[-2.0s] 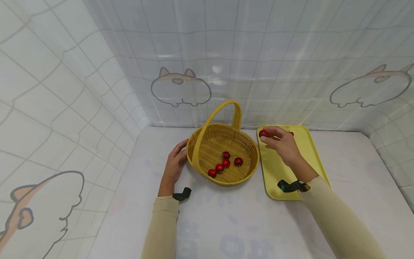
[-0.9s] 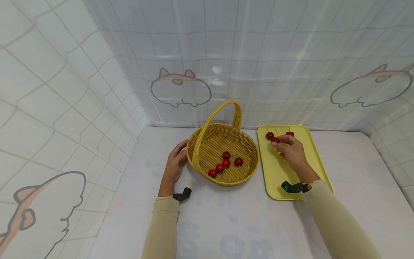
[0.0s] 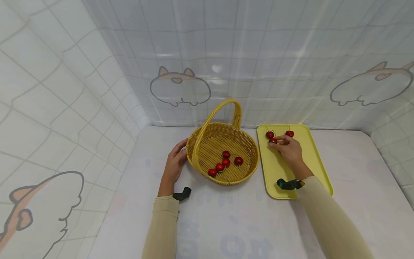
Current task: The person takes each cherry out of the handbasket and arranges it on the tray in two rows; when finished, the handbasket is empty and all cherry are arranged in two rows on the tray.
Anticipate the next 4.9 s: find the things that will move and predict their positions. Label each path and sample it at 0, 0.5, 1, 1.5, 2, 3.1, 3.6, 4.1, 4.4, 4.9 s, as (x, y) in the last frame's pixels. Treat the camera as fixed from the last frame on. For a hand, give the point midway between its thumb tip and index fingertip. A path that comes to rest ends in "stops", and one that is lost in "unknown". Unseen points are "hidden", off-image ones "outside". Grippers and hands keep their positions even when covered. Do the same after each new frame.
right hand: (268, 142) (267, 142) (267, 142) (267, 142) (268, 141) (265, 133) (244, 139) (230, 152) (228, 159) (230, 164)

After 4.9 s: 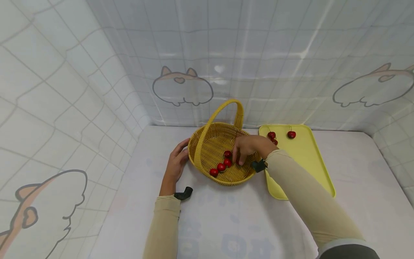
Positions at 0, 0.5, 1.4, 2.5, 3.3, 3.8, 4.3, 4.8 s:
red cherry: (239, 161) (239, 161) (238, 161) (237, 152) (244, 142) (253, 143) (267, 144) (281, 149)
right hand: (232, 164) (232, 165) (233, 165) (228, 156) (235, 144) (246, 145) (257, 141) (271, 144)

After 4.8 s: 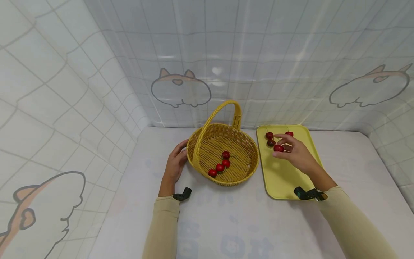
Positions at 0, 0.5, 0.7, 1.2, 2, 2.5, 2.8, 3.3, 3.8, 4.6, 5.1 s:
red cherry: (278, 149) (290, 148) (292, 147) (292, 144) (292, 143) stops
right hand: (269, 145) (283, 144) (286, 145) (288, 143) (288, 142) (288, 142) (288, 142) (288, 142) (288, 142) (288, 142) (291, 140)

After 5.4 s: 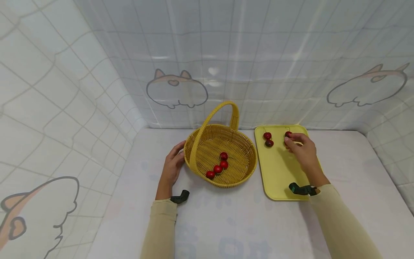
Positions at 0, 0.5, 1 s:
right hand: (283, 138) (256, 135) (232, 139)

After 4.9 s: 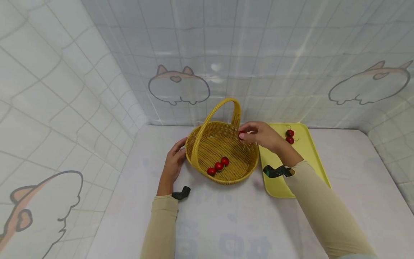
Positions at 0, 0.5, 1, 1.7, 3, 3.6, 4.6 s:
red cherry: (242, 135) (253, 132) (267, 134) (276, 143) (272, 149) stops
right hand: (234, 134) (246, 131) (261, 133) (271, 142) (268, 151) stops

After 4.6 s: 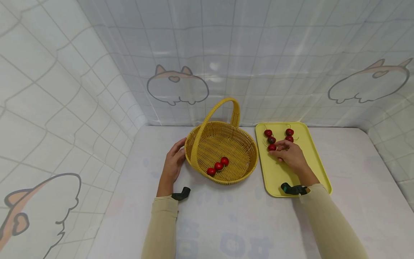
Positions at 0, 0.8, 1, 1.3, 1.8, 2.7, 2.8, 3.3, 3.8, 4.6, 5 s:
red cherry: (211, 172) (211, 172) (211, 172) (211, 172) (211, 172) (211, 172) (211, 172) (210, 171) (211, 171) (213, 164) (217, 158)
right hand: (268, 149) (271, 151) (270, 150) (262, 148) (237, 147) (207, 163) (206, 164) (205, 171) (206, 173) (208, 166) (210, 160)

